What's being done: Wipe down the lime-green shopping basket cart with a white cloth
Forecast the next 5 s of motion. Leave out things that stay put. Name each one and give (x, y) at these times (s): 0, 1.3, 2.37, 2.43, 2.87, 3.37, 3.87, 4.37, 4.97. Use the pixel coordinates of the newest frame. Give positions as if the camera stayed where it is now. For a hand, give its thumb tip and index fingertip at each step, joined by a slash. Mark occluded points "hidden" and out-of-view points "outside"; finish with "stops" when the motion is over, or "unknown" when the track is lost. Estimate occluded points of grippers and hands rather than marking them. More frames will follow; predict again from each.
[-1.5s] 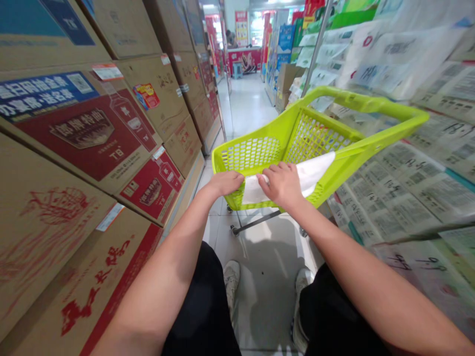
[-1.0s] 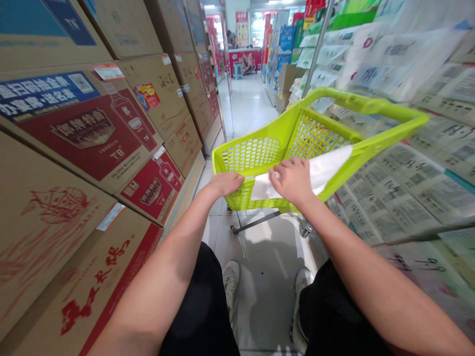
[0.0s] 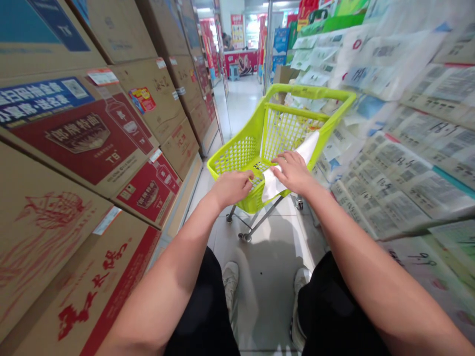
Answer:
lime-green shopping basket cart: (273, 143) (262, 149) (265, 148) (265, 149) (262, 145) (252, 146) (240, 149) (240, 150) (235, 155)
white cloth: (291, 168) (286, 177) (288, 182) (290, 185) (296, 184) (293, 176) (278, 188) (290, 189) (288, 174)
left hand: (246, 182)/(250, 181) (227, 194)/(225, 187) (233, 192)/(231, 190) (237, 194)/(235, 192) (249, 199)/(253, 199) (238, 177)/(238, 161) (246, 178)/(241, 162) (227, 165)/(226, 155) (243, 172)/(237, 165)
right hand: (271, 170)/(271, 164) (260, 196)/(263, 197) (255, 194)/(262, 194) (252, 194)/(257, 193) (255, 196)/(261, 194) (266, 194)/(277, 202) (254, 179)/(251, 174) (271, 185)/(282, 189) (266, 158)/(265, 169)

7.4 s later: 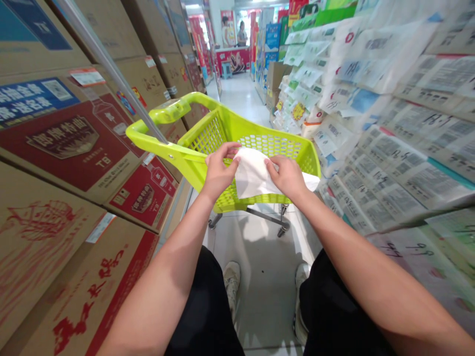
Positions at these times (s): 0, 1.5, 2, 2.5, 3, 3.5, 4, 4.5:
lime-green shopping basket cart: (235, 153) (238, 157) (240, 158) (240, 158) (239, 157) (246, 160) (235, 158) (240, 160)
white cloth: (263, 174) (276, 179) (280, 177) (272, 178) (290, 177) (266, 183) (288, 180) (259, 183)
left hand: (241, 159)/(242, 148) (218, 156)/(220, 153) (233, 161)/(230, 162) (233, 163)/(232, 162) (230, 162)/(228, 163) (241, 166)/(238, 166) (221, 162)/(222, 162) (232, 170)/(232, 159)
right hand: (266, 161)/(265, 166) (268, 165)/(279, 169) (266, 169)/(275, 159) (255, 165)/(259, 161) (286, 157)/(292, 165) (247, 160)/(253, 170) (289, 160)/(293, 168) (243, 164)/(249, 170)

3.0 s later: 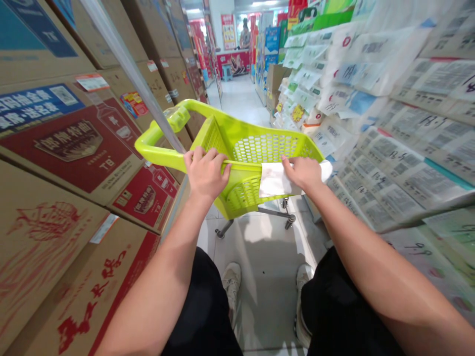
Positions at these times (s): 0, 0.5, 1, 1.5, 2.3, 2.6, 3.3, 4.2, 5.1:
white cloth: (289, 178) (266, 184) (287, 181) (259, 183) (284, 181) (260, 183) (285, 182) (284, 187) (276, 188)
left hand: (230, 164)/(228, 164) (241, 167)/(238, 167) (222, 163)/(222, 164) (232, 171)/(232, 160) (229, 160)/(229, 159) (235, 164)/(230, 159) (220, 158)/(221, 158) (208, 158)/(212, 158) (208, 158)/(211, 160)
right hand: (285, 158)/(292, 166) (246, 161)/(253, 171) (288, 161)/(292, 169) (243, 165)/(249, 171) (282, 159)/(286, 168) (243, 162)/(247, 167) (286, 164)/(289, 172) (271, 174)/(279, 180) (263, 177)/(265, 180)

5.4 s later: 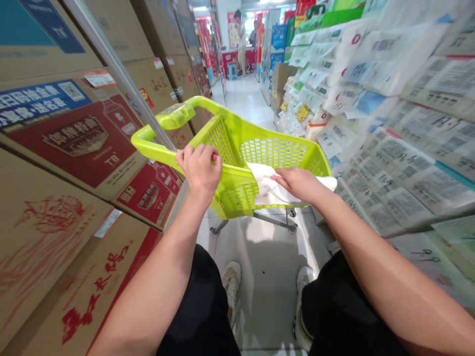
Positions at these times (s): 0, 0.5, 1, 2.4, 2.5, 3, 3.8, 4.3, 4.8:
white cloth: (284, 186) (266, 187) (277, 187) (284, 186) (275, 185) (255, 183) (273, 185) (258, 185) (285, 188)
right hand: (271, 177)/(275, 179) (253, 175)/(257, 178) (261, 176)/(266, 178) (267, 176)/(273, 178) (253, 174)/(261, 175) (236, 174)/(243, 176) (252, 174)/(258, 175) (242, 173)/(247, 176) (272, 178)/(281, 180)

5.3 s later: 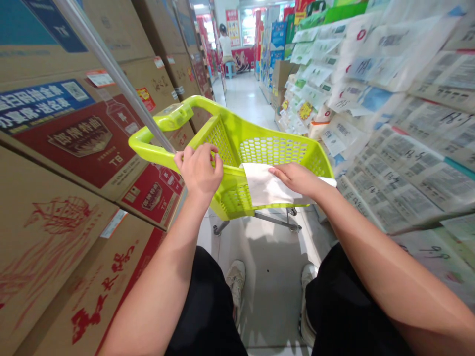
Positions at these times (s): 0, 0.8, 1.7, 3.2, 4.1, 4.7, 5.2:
white cloth: (281, 184) (286, 184) (264, 183) (293, 184) (287, 185) (272, 183) (290, 185)
left hand: (216, 156)/(218, 154) (225, 158)/(227, 157) (228, 161)/(230, 160) (229, 156)/(229, 157) (221, 156)/(221, 156) (231, 160)/(233, 159) (226, 158)/(228, 158)
right hand: (268, 171)/(271, 180) (271, 176)/(268, 175) (242, 171)/(247, 174) (283, 172)/(293, 175) (276, 172)/(284, 175) (245, 166)/(256, 173) (278, 170)/(283, 176)

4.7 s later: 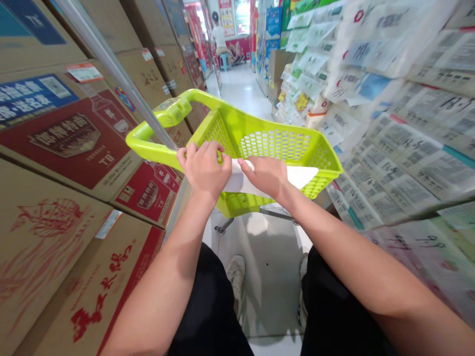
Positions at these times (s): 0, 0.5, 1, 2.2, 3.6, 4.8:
lime-green shopping basket cart: (239, 154) (236, 153) (239, 155) (237, 153) (232, 151) (228, 143)
white cloth: (266, 178) (285, 179) (266, 177) (278, 180) (272, 157) (287, 110)
left hand: (222, 156)/(225, 154) (216, 154)/(219, 154) (219, 155)/(221, 154) (215, 155)/(217, 153) (249, 176)/(255, 147) (229, 170)/(223, 135)
right hand: (237, 161)/(250, 168) (271, 164)/(278, 170) (247, 162)/(253, 172) (266, 165)/(270, 173) (257, 152)/(258, 146) (265, 138)/(267, 106)

